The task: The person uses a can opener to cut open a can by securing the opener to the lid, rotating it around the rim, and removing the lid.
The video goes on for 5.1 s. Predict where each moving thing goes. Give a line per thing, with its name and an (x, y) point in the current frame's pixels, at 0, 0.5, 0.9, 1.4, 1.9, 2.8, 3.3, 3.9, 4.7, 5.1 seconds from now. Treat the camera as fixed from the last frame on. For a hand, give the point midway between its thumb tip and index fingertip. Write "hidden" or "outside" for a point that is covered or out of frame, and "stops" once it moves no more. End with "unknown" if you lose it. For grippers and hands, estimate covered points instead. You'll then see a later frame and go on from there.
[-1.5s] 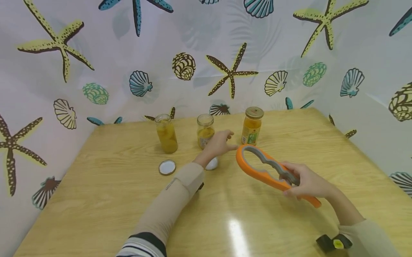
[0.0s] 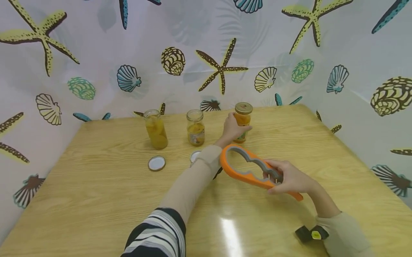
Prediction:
orange and gray jar opener: (257, 170) (258, 170) (260, 169) (262, 166) (262, 165) (263, 162) (261, 160) (249, 153) (213, 151) (211, 153)
glass jar of orange fruit with green label: (241, 124) (241, 123) (241, 123) (239, 124) (234, 125) (217, 153) (209, 167) (206, 170) stops
gold metal jar lid with white underside: (243, 108) (244, 108) (243, 108) (242, 109) (237, 109) (220, 135) (211, 150) (207, 154) stops
left hand: (242, 120) (243, 120) (243, 120) (241, 121) (236, 123) (221, 149) (215, 162) (212, 165) stops
right hand: (263, 178) (264, 179) (265, 177) (265, 173) (264, 167) (265, 166) (262, 163) (250, 157) (218, 154) (215, 153)

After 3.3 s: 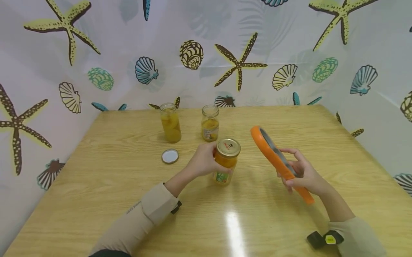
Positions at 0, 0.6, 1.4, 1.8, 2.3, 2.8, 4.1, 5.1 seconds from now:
orange and gray jar opener: (279, 161) (267, 153) (231, 149) (228, 150) (228, 151) stops
right hand: (280, 164) (268, 156) (236, 152) (232, 151) (227, 145) (224, 145) (223, 148) (219, 144)

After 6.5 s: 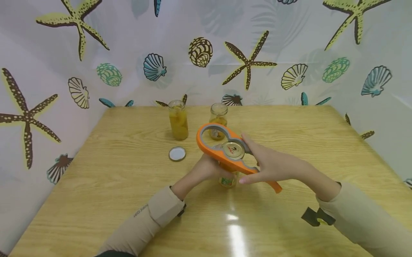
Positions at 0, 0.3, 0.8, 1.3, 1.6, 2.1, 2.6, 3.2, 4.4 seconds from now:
right hand: (239, 152) (241, 157) (244, 157) (247, 155) (247, 155) (248, 152) (249, 151) (248, 152) (253, 154)

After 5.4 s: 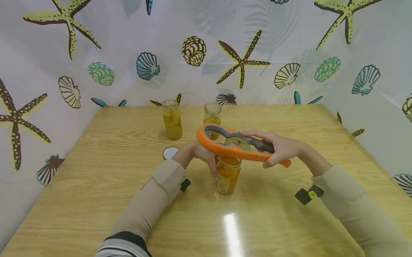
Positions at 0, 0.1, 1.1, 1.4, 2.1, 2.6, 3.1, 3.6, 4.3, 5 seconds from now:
orange and gray jar opener: (240, 146) (244, 141) (298, 134) (299, 137) (294, 138) (293, 138) (292, 139) (292, 139) (283, 140) (273, 142)
glass jar of orange fruit with green label: (228, 174) (228, 173) (248, 155) (252, 140) (249, 120) stops
gold metal jar lid with white underside: (238, 145) (241, 141) (294, 133) (294, 135) (290, 137) (289, 138) (287, 138) (287, 138) (277, 138) hidden
left hand: (229, 168) (229, 168) (248, 153) (253, 139) (251, 120) (251, 121) (250, 118) (251, 116) (266, 132) (268, 140)
right hand: (250, 148) (253, 146) (296, 150) (297, 151) (293, 153) (292, 153) (291, 152) (290, 153) (281, 153) (272, 152)

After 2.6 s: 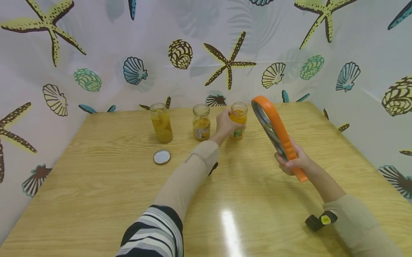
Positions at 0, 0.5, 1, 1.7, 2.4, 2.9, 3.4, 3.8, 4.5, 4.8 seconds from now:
orange and gray jar opener: (278, 136) (277, 137) (276, 137) (268, 138) (259, 141) (260, 142) (263, 139) (271, 136) (281, 136) (279, 137)
gold metal jar lid with white underside: (274, 136) (272, 136) (272, 136) (262, 137) hidden hidden (255, 138) (261, 139) (246, 138) (244, 140)
left hand: (239, 121) (239, 118) (239, 116) (252, 131) (254, 139) (255, 137) (258, 136) (261, 136) (248, 139) (246, 141)
right hand: (277, 150) (276, 150) (275, 151) (267, 151) (259, 150) (260, 150) (262, 150) (269, 152) (276, 152) (275, 152)

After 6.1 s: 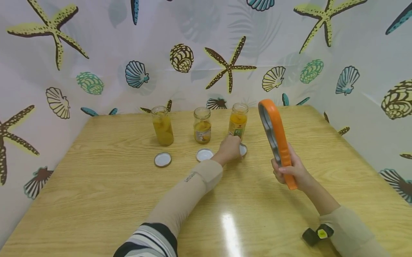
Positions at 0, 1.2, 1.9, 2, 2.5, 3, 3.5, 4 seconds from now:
orange and gray jar opener: (277, 141) (278, 144) (274, 147) (273, 148) (272, 158) (271, 165) (268, 173) (267, 181)
left hand: (241, 152) (244, 154) (240, 151) (238, 154) (228, 155) (223, 153) (220, 154) (219, 157)
right hand: (274, 156) (275, 157) (270, 161) (270, 162) (274, 165) (276, 173) (275, 182) (273, 187)

